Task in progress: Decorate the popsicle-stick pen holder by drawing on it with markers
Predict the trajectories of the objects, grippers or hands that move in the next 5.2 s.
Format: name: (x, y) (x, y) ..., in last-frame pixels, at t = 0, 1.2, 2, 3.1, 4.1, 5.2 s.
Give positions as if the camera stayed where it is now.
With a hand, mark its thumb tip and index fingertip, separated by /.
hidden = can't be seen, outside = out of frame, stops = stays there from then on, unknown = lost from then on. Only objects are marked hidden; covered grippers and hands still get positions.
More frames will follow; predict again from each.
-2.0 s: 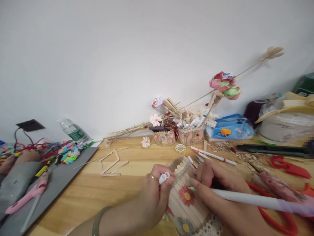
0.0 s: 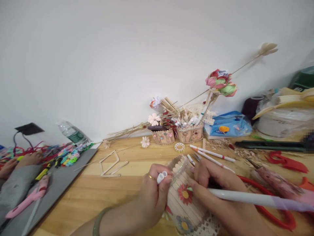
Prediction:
white marker with green tip: (251, 198) (251, 196) (252, 197) (247, 205) (250, 202) (251, 204)
pair of white marker caps: (162, 177) (162, 176) (162, 177) (158, 183) hidden (158, 181)
left hand: (165, 174)/(169, 177) (165, 175)/(169, 177) (165, 176)/(169, 176) (161, 179)/(165, 182) unknown
right hand: (191, 182)/(205, 195) (196, 181)/(209, 192) (198, 182)/(211, 195) (193, 181)/(212, 202) (194, 180)/(214, 198) (195, 180)/(214, 198)

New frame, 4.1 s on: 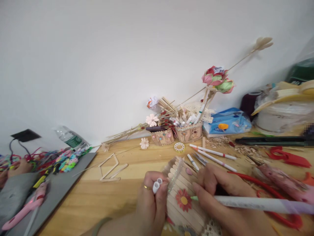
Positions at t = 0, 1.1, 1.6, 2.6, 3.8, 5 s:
white marker with green tip: (254, 203) (255, 205) (255, 205) (238, 208) (234, 208) (229, 209)
pair of white marker caps: hidden (157, 185) (157, 184) (156, 174) stops
right hand: (194, 181)/(215, 200) (196, 182)/(216, 201) (196, 184)/(215, 202) (187, 185)/(210, 205) (188, 188)/(206, 204) (186, 189)/(203, 207)

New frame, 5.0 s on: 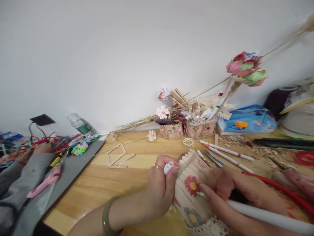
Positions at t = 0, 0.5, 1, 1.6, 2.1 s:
white marker with green tip: (260, 214) (259, 214) (256, 216) (255, 216) (254, 214)
right hand: (204, 185)/(225, 206) (206, 185)/(234, 207) (198, 185)/(223, 205) (198, 187)/(223, 208) (200, 185)/(231, 208)

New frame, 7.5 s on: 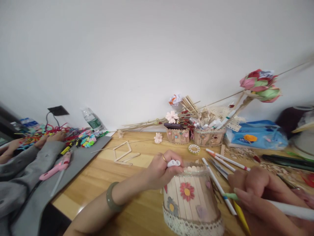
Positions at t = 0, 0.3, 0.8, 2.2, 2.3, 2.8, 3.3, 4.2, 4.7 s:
popsicle-stick pen holder with flowers and lace: (191, 199) (192, 200) (194, 200) (191, 194) stops
white marker with green tip: (274, 206) (283, 200) (281, 200) (270, 223) (271, 223) (269, 222) (265, 223) (261, 225) (259, 224)
pair of white marker caps: (173, 163) (174, 171) (170, 169) (167, 162) stops
left hand: (183, 166)/(180, 169) (185, 176)/(183, 176) (178, 174)/(179, 173) (172, 163)/(174, 163) (172, 164)/(174, 163) (172, 164)/(174, 163) (173, 163)/(175, 163) stops
right hand: (239, 182)/(253, 202) (236, 176)/(251, 194) (225, 178)/(239, 197) (209, 189)/(225, 210) (210, 189)/(224, 210) (209, 192)/(226, 212) (208, 192)/(224, 212) (205, 194)/(223, 216) (206, 194)/(222, 214)

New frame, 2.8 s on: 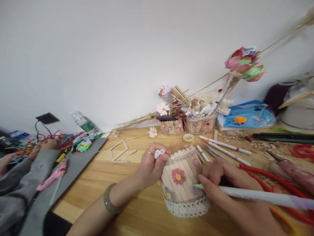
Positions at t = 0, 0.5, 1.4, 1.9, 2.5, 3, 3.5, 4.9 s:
white marker with green tip: (255, 195) (251, 196) (249, 199) (246, 198) (253, 194) (257, 191) (257, 192) (264, 194)
right hand: (199, 175)/(216, 192) (198, 176)/(214, 193) (197, 179)/(213, 197) (197, 179)/(213, 195) (200, 176)/(219, 193) (200, 168)/(218, 187) (202, 169)/(220, 189) (206, 172)/(222, 192)

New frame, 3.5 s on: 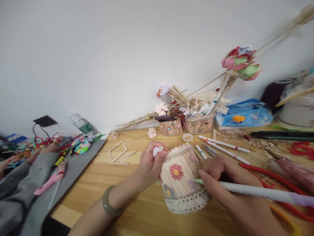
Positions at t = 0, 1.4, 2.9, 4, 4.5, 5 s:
popsicle-stick pen holder with flowers and lace: (183, 178) (182, 179) (180, 179) (169, 149) (167, 149) (167, 149)
white marker with green tip: (255, 191) (263, 193) (256, 198) (278, 177) (275, 176) hidden
pair of white marker caps: (158, 151) (157, 151) (157, 150) (162, 152) (170, 165) (183, 184)
right hand: (200, 169)/(218, 189) (204, 171)/(220, 191) (202, 177)/(217, 196) (221, 146)/(227, 162) (228, 151)/(238, 172) unknown

